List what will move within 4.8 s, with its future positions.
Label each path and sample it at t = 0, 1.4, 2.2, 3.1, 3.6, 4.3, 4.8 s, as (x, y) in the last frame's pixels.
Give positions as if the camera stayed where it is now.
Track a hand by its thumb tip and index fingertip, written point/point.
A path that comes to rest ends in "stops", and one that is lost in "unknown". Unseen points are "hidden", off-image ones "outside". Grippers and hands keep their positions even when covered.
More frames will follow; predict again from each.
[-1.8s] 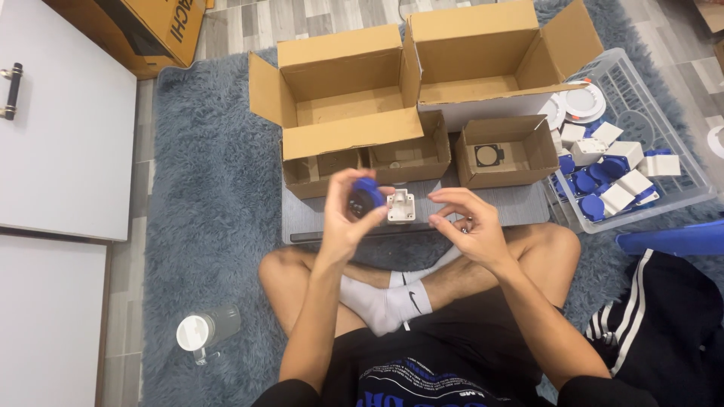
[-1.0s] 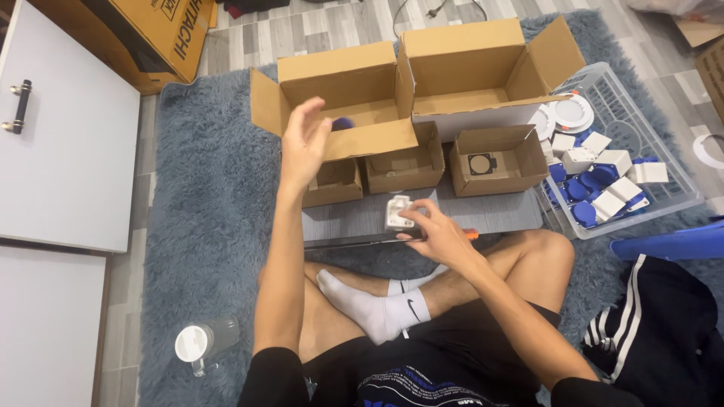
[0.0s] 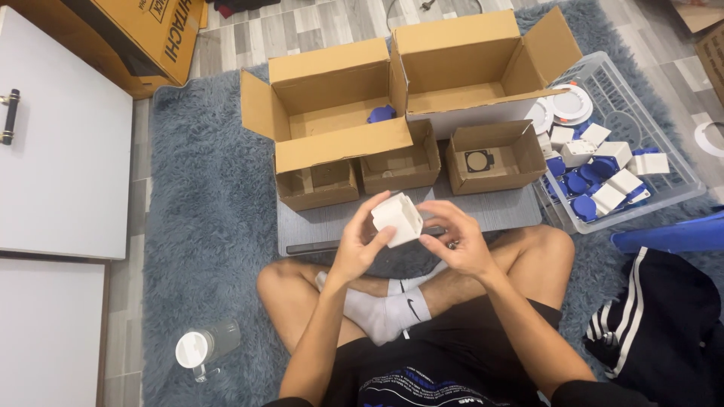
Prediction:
white socket housing: (397, 219) (404, 225) (392, 219) (400, 216) (453, 61) (424, 92) (424, 92)
orange-handled screwdriver: (452, 243) (490, 242) (526, 238) (463, 216) (487, 68) (475, 239) (480, 213)
left hand: (392, 229)/(386, 192) (405, 247)/(402, 233) (403, 240)/(395, 196) (412, 242)/(389, 194) (403, 235)/(395, 212) (383, 216)/(388, 207) (396, 228)/(403, 228)
right hand: (420, 238)/(419, 209) (420, 243)/(424, 201) (425, 238)/(425, 205) (415, 233)/(413, 190) (442, 89)/(474, 37) (421, 238)/(424, 233) (419, 225)/(419, 226)

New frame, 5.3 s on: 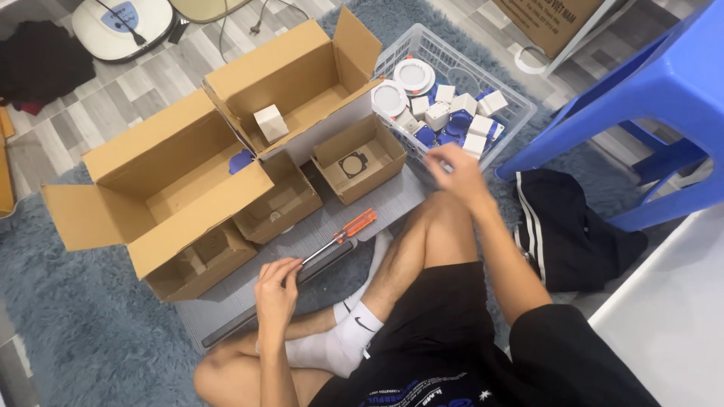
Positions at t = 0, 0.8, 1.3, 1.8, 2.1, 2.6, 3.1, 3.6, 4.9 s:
orange-handled screwdriver: (338, 237) (325, 244) (317, 246) (307, 250) stops
white socket with blue cover: (469, 147) (460, 159) (436, 165) (317, 253) (306, 268) stops
left hand: (296, 267)/(303, 261) (288, 265)/(294, 261) (291, 264)/(291, 258) (317, 275)/(304, 257) (312, 284)/(288, 263) (309, 283)/(291, 263) (304, 271)/(296, 266) (292, 282)/(301, 271) (313, 272)/(295, 265)
right hand: (428, 161)/(426, 158) (463, 158)/(457, 147) (449, 162)/(447, 142) (331, 230)/(316, 226) (317, 260)/(302, 248) (318, 282)/(296, 256) stops

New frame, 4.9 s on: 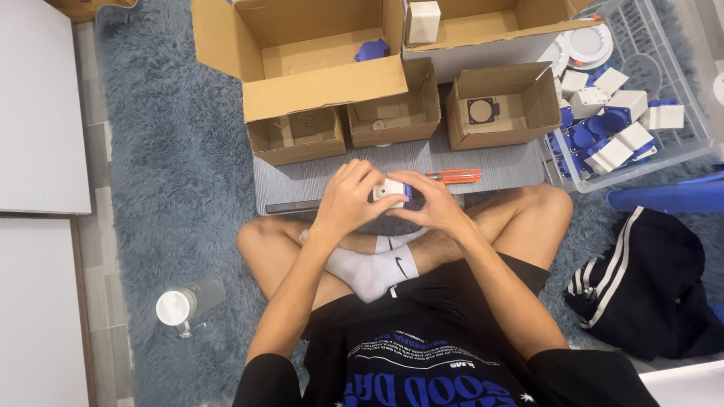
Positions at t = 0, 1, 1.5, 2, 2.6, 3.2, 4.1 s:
small white round plug: (380, 190) (364, 161) (346, 156) (375, 124) (384, 119) stops
left hand: (401, 200)/(387, 184) (365, 168)/(367, 154) (329, 141)/(357, 150) (373, 127)/(377, 114) (398, 202)/(391, 167) (393, 213)/(388, 180) (392, 205)/(389, 177)
right hand: (391, 211)/(390, 178) (388, 212)/(388, 176) (388, 213)/(387, 177) (388, 213)/(387, 177) (389, 213)/(387, 177) (402, 212)/(406, 174) (465, 181)/(471, 166)

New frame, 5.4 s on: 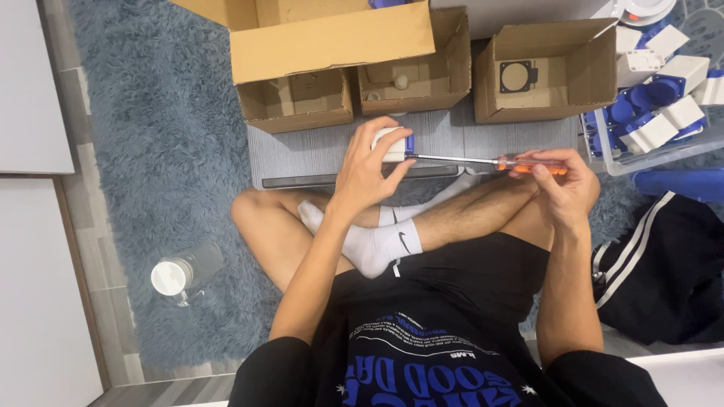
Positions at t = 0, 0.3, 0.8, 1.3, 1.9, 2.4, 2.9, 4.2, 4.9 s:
right hand: (534, 165)/(536, 158) (533, 164)/(529, 157) (520, 178)/(525, 166) (522, 157)/(511, 168) (512, 176)/(521, 158) (518, 168)/(517, 160) (515, 174)/(520, 152) (521, 165)/(522, 157) (520, 166)/(523, 157)

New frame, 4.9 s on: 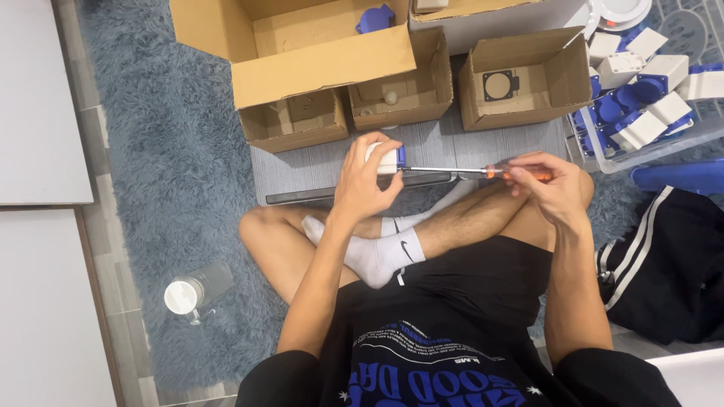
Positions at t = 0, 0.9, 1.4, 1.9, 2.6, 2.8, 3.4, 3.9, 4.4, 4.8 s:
orange-handled screwdriver: (484, 171) (485, 172) (484, 173) (485, 168) (491, 170) (493, 167) (517, 154) (513, 159) (500, 168) (493, 169)
small metal screw: hidden hidden hidden hidden (405, 165) (400, 160) (302, 113) hidden hidden hidden
left hand: (399, 175)/(399, 145) (397, 175)/(395, 140) (397, 174)/(395, 140) (397, 174)/(395, 139) (401, 169)/(396, 138) (401, 164)/(404, 150) (305, 116)/(297, 130) (403, 173)/(388, 140) (401, 175)/(389, 162) (404, 176)/(394, 155)
right hand: (509, 169)/(511, 160) (508, 173)/(511, 164) (513, 164)/(508, 164) (507, 174)/(510, 161) (515, 178)/(521, 169) (519, 177)/(527, 167) (549, 171)/(553, 161) (561, 156)/(561, 154) (547, 163)/(547, 162) (539, 166)/(539, 163)

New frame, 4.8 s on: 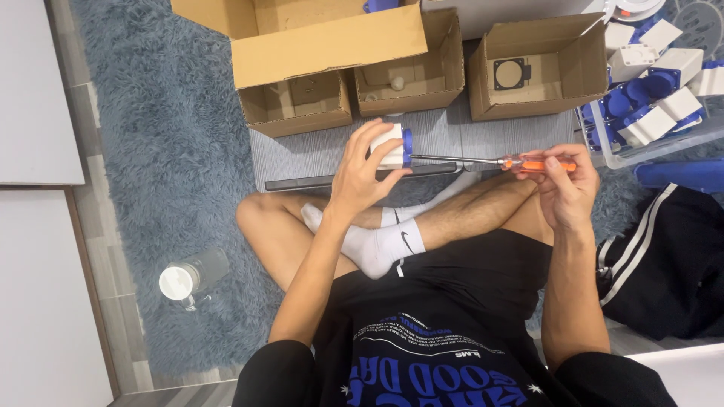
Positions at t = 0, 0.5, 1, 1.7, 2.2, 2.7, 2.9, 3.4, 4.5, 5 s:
right hand: (549, 159)/(550, 156) (544, 155)/(545, 152) (532, 154)/(530, 154) (519, 161)/(520, 155) (519, 173)/(532, 162) (523, 165)/(525, 158) (522, 174)/(531, 157) (522, 167)/(523, 159) (523, 153)/(516, 156) (526, 143)/(519, 152)

